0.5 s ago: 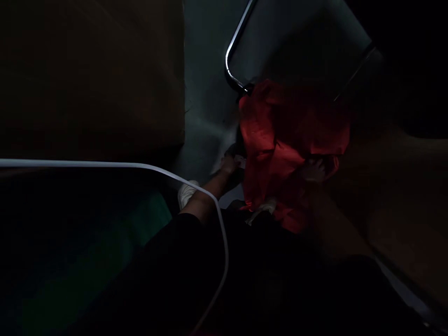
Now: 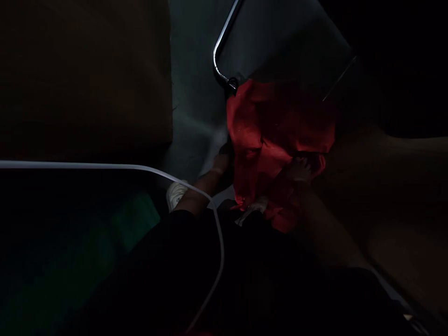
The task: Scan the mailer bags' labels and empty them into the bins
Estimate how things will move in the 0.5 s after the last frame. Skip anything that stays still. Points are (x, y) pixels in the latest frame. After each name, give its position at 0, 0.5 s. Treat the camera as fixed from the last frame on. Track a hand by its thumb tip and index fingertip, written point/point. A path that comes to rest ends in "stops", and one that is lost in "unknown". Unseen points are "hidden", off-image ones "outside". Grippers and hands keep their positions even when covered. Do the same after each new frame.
red fabric sack: (279, 145) (292, 152)
left hand: (233, 155)/(234, 153) (221, 188)/(215, 182)
right hand: (291, 163)/(292, 159) (271, 216)/(275, 193)

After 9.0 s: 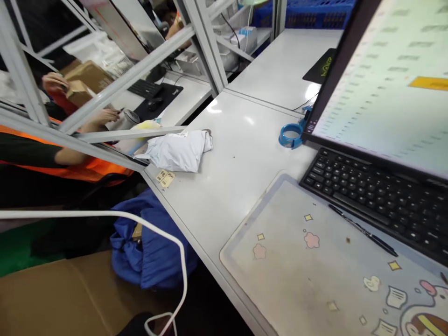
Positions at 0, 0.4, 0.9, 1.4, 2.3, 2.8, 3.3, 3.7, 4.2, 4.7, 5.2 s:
grey plastic mailer bag: (178, 150) (178, 150) (178, 150) (178, 150) (178, 150) (181, 150) (236, 233) outside (261, 282) (258, 299) (258, 299)

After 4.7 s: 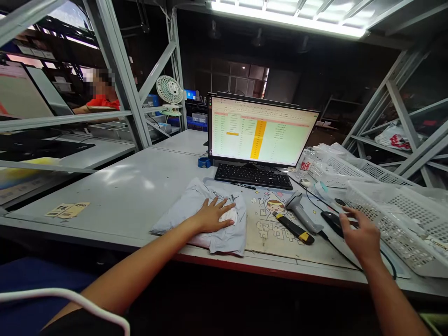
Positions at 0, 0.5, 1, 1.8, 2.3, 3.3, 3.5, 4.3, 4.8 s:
left hand: (233, 222)/(233, 203) (252, 225)/(248, 206) (246, 212)/(245, 200) (255, 219)/(254, 203) (255, 213)/(247, 198) (241, 219)/(239, 206) (235, 229)/(236, 212) (236, 230)/(237, 215) (235, 220)/(232, 204)
right hand: (339, 215)/(339, 209) (327, 217)/(331, 211) stops

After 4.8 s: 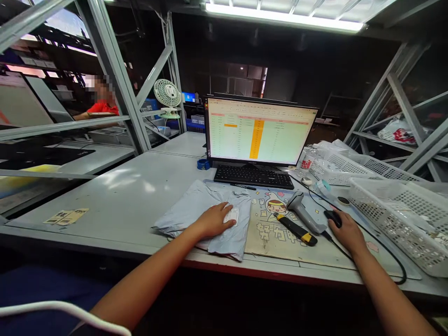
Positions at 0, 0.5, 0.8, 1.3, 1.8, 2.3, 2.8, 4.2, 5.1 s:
left hand: (234, 223)/(231, 207) (234, 220)/(231, 210) (233, 224)/(229, 207) (233, 224)/(229, 207) (232, 225)/(228, 208) (231, 225)/(228, 210) (240, 206)/(229, 201) (233, 221)/(234, 207) (241, 240)/(240, 220)

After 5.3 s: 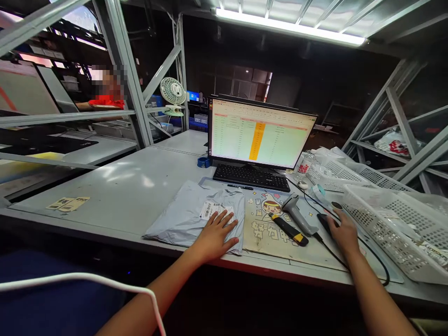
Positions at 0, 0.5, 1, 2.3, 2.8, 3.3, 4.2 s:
grey handheld barcode scanner: (298, 213) (298, 213) (298, 213) (263, 208) (296, 208) (296, 206) (300, 212)
left hand: (237, 241)/(237, 224) (241, 253)/(242, 233) (244, 252)/(242, 231) (252, 266)/(245, 229) unknown
right hand: (329, 216)/(330, 210) (234, 213)/(228, 206) (237, 218)/(235, 208) (261, 218)/(261, 216) (292, 212)/(299, 209) (294, 210)/(302, 206) (269, 191)/(272, 186)

